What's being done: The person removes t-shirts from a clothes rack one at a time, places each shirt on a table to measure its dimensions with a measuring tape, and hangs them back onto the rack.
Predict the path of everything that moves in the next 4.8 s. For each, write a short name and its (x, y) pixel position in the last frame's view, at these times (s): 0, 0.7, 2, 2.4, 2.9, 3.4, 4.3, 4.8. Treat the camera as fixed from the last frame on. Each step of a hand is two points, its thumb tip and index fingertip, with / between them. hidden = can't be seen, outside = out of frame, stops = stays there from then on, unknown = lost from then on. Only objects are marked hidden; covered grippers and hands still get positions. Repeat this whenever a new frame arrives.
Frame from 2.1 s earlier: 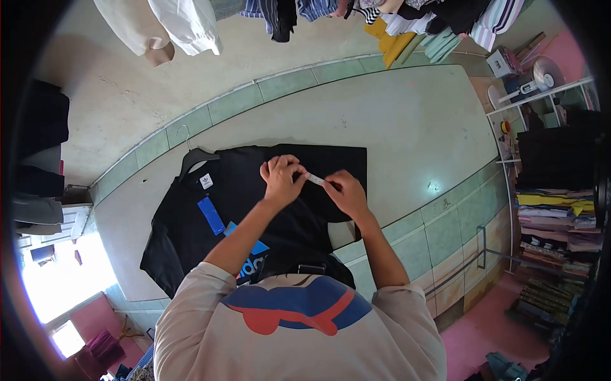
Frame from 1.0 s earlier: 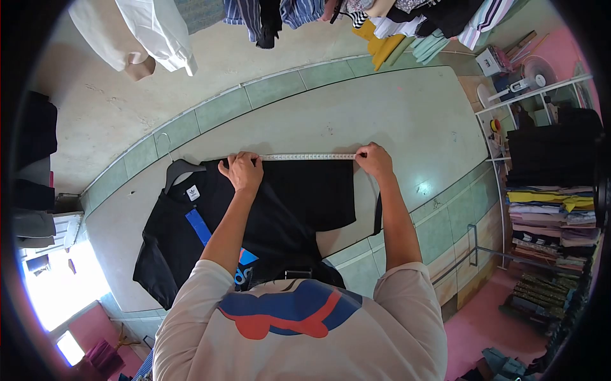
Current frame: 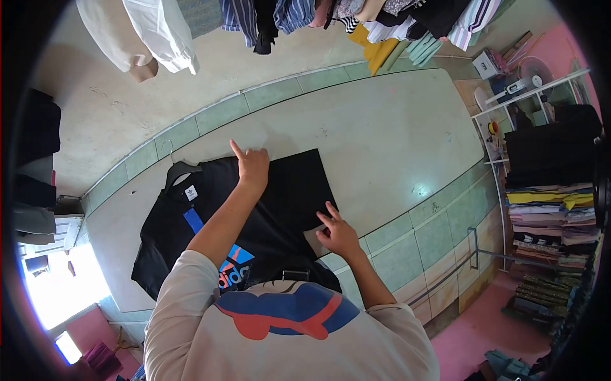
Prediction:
black Adidas t-shirt on hanger: (241, 221) (228, 220) (228, 220) (228, 220) (228, 220) (228, 220) (219, 211) (223, 221)
retractable tape measure with black strap: (329, 236) (326, 215) (321, 196) (332, 217) (327, 217) (288, 213) (313, 268) (329, 267)
left hand: (268, 173)/(264, 159) (323, 212)/(320, 212) (306, 157)/(303, 155) (293, 163)/(289, 153) (173, 260)/(155, 256) (169, 243)/(151, 237) (180, 295)/(175, 295) (184, 303)/(182, 303)
right hand: (320, 233)/(320, 214) (328, 206)/(324, 207) (329, 235)/(327, 229) (338, 229)/(343, 218) (314, 216)/(317, 195) (271, 207)/(275, 181) (306, 264)/(308, 263) (322, 263)/(327, 261)

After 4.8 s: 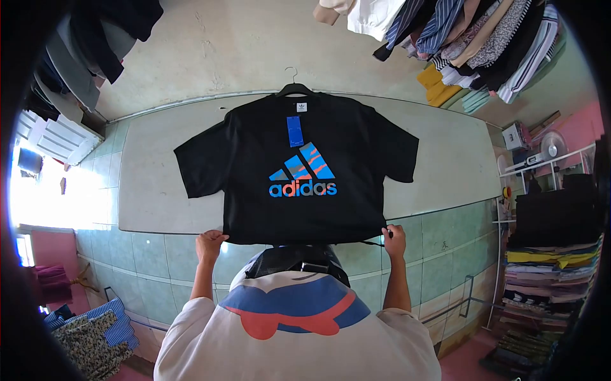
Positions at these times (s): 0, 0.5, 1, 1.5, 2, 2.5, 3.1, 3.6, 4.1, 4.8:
black Adidas t-shirt on hanger: (303, 171) (302, 162) (302, 162) (302, 162) (302, 162) (302, 162) (302, 162) (302, 162) (304, 161) (329, 176)
retractable tape measure with black strap: (390, 234) (383, 181) (393, 167) (329, 205) (290, 191) (299, 184) (321, 175) (324, 170) (399, 227) (410, 238)
left hand: (225, 237)/(221, 237) (236, 177)/(227, 162) (234, 175)/(223, 160) (295, 202)/(294, 192) (240, 185)/(231, 184) (224, 182)/(210, 183) (224, 182)/(212, 184) (243, 174)/(234, 177) (265, 116)/(261, 107) (279, 147)/(269, 143)
right hand: (384, 229)/(389, 228) (373, 174)/(381, 160) (380, 158)/(390, 144) (320, 205)/(327, 203) (323, 195)/(325, 194) (345, 184)/(346, 184) (388, 172)/(390, 172) (378, 173)/(384, 165) (388, 227)/(400, 220) (412, 220)/(409, 225)

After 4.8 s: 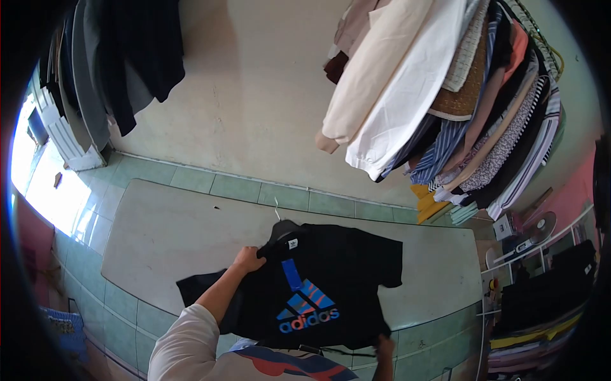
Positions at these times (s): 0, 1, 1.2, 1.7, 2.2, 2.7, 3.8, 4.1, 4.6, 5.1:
black Adidas t-shirt on hanger: (307, 288) (280, 269) (280, 269) (285, 270) (273, 262) stops
retractable tape measure with black strap: (378, 349) (355, 301) (409, 341) (390, 334) (367, 343) (246, 310) (253, 293) (256, 294) (284, 301) (329, 304)
left hand: (263, 260)/(254, 252) (196, 276)/(186, 258) (201, 282)/(191, 266) (198, 285)/(183, 266) (189, 292)/(175, 275) (254, 306)/(256, 305) (165, 261)/(153, 262) (163, 261)/(153, 263) (291, 308)/(292, 296) (308, 310)/(312, 301)
right hand: (382, 334)/(379, 337) (341, 295)/(346, 284) (400, 342)/(403, 341) (380, 329)/(383, 326) (366, 337)/(368, 326) (247, 305)/(256, 302) (326, 302)/(330, 301) (328, 302)/(332, 302) (328, 302)/(330, 300) (363, 301)/(364, 302)

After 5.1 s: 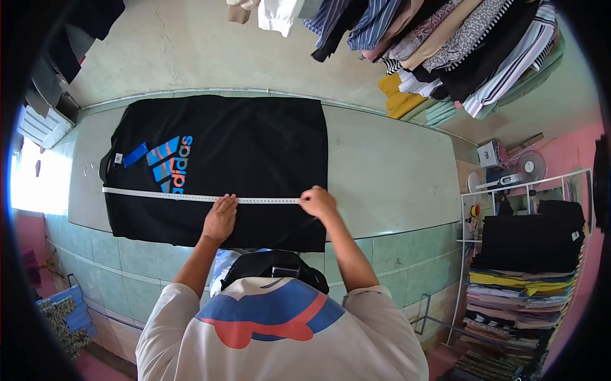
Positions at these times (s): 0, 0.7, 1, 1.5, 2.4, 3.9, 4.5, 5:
black Adidas t-shirt on hanger: (218, 170) (218, 170) (218, 170) (218, 170) (218, 170) (203, 166) (166, 221) (114, 227)
retractable tape measure with black strap: (243, 200) (258, 202) (251, 202) (369, 179) (443, 155) (364, 191) stops
left hand: (233, 211)/(237, 200) (231, 212)/(235, 199) (232, 214)/(235, 198) (234, 214)/(226, 191) unknown
right hand: (300, 201)/(302, 203) (329, 206)/(332, 206) (322, 207)/(331, 194) (357, 180)/(386, 152) (450, 145)/(443, 146) (240, 213)/(253, 197) (162, 284)/(177, 297) unknown

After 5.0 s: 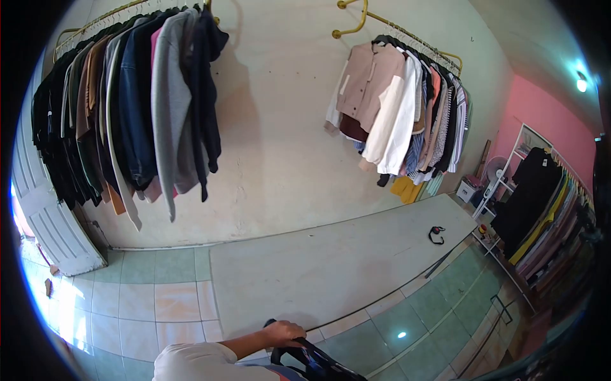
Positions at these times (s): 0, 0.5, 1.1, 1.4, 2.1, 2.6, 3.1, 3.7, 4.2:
black Adidas t-shirt on hanger: (290, 331) (185, 349) (88, 317) (52, 277) (26, 172) (36, 143) (69, 117) (70, 119) (74, 124)

